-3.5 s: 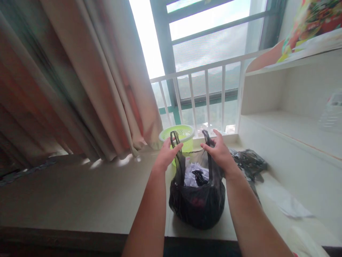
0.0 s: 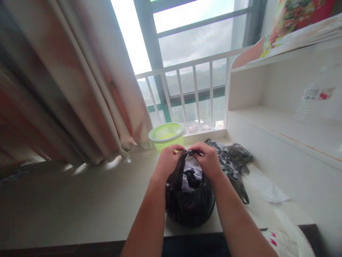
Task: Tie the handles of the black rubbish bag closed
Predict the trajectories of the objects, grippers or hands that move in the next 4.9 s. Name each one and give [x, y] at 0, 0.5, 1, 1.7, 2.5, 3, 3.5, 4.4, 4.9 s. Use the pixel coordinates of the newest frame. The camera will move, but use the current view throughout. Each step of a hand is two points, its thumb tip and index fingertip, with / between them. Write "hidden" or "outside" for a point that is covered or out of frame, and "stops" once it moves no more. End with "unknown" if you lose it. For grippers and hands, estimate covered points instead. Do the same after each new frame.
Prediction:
left hand: [183, 152]/[186, 152] [178, 149]/[179, 150] [176, 150]/[177, 152] [177, 150]/[176, 155] [178, 150]/[177, 155] [178, 150]/[177, 155] [178, 150]/[176, 155] [178, 149]/[175, 156] [178, 146]/[175, 155]
right hand: [192, 152]/[188, 152] [193, 148]/[193, 150] [197, 149]/[194, 151] [196, 148]/[194, 151] [196, 151]/[194, 154] [196, 151]/[195, 155] [194, 153]/[197, 153] [199, 149]/[203, 159] [197, 148]/[200, 159]

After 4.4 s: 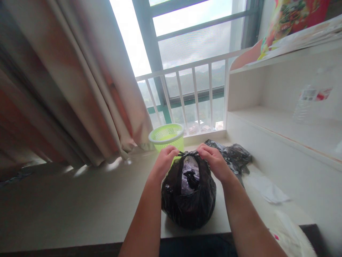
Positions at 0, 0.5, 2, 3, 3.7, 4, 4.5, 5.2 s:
left hand: [178, 150]/[176, 157] [178, 147]/[175, 156] [164, 151]/[163, 156] [161, 155]/[159, 161] [159, 158]/[158, 162] [158, 160]/[157, 163] [156, 162]/[154, 166] [148, 169]/[145, 173]
right hand: [198, 150]/[203, 160] [196, 149]/[200, 160] [207, 144]/[210, 159] [211, 145]/[213, 159] [211, 147]/[215, 159] [212, 147]/[215, 159] [213, 148]/[216, 159] [210, 153]/[212, 161]

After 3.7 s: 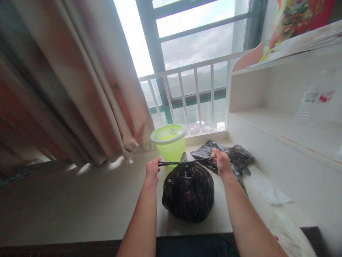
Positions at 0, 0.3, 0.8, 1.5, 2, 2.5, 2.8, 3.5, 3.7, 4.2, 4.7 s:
full black rubbish bag: [188, 192] [188, 192] [188, 192] [185, 192] [184, 191] [180, 194] [179, 195] [182, 195] stops
left hand: [161, 157]/[159, 161] [160, 159]/[158, 163] [157, 161]/[155, 165] [150, 168]/[147, 172] [147, 170]/[145, 174] [140, 177]/[137, 180] [137, 172]/[136, 176] [150, 165]/[144, 175] [153, 164]/[146, 174] [149, 174]/[140, 184] [146, 173]/[137, 185]

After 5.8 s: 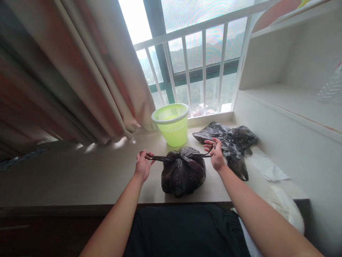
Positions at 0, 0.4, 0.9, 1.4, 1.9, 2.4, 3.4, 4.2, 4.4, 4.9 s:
full black rubbish bag: [183, 172] [183, 172] [183, 173] [183, 172] [185, 174] [185, 174] [185, 174] [185, 175] [184, 175] [187, 179]
left hand: [147, 149]/[145, 153] [165, 159]/[164, 155] [168, 155]/[171, 155] [174, 155]/[178, 156] [177, 155]/[181, 161] [172, 152]/[177, 156] [175, 150]/[172, 160] [176, 154]/[172, 160] [176, 154]/[172, 159] [181, 151]/[176, 161]
right hand: [210, 152]/[213, 140] [204, 149]/[204, 141] [199, 162]/[197, 145] [196, 156]/[193, 149] [196, 154]/[191, 151] [195, 151]/[191, 151] [198, 150]/[204, 147] [191, 161]/[189, 150] [190, 162]/[187, 156] [195, 148]/[198, 162]

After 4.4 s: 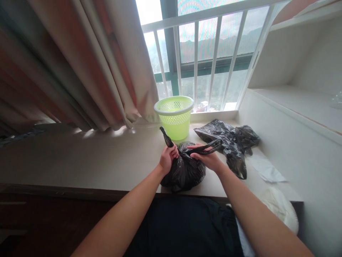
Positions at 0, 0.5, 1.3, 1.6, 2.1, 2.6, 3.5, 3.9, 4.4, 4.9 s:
full black rubbish bag: [183, 168] [186, 171] [187, 174] [187, 175] [187, 175] [188, 175] [191, 168] stops
left hand: [177, 147]/[173, 151] [183, 144]/[176, 153] [190, 154]/[187, 160] [192, 152]/[192, 159] [192, 155]/[198, 159] [194, 162]/[196, 163] [195, 155]/[193, 159] [195, 153]/[192, 158] [192, 147]/[190, 153] [192, 147]/[189, 154]
right hand: [191, 155]/[188, 149] [198, 142]/[199, 156] [188, 145]/[196, 158] [188, 144]/[196, 157] [188, 147]/[196, 159] [187, 149]/[195, 160] [192, 145]/[197, 156] stops

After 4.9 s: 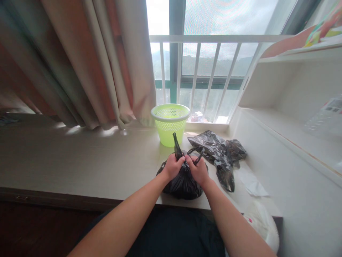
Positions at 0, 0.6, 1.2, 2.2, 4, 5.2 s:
left hand: [185, 157]/[182, 163] [189, 160]/[189, 166] [189, 162]/[194, 167] [189, 160]/[188, 165] unknown
right hand: [185, 156]/[187, 167] [184, 156]/[188, 168] [184, 155]/[190, 168] [185, 154]/[183, 165] [178, 160]/[177, 161] [178, 160]/[178, 162]

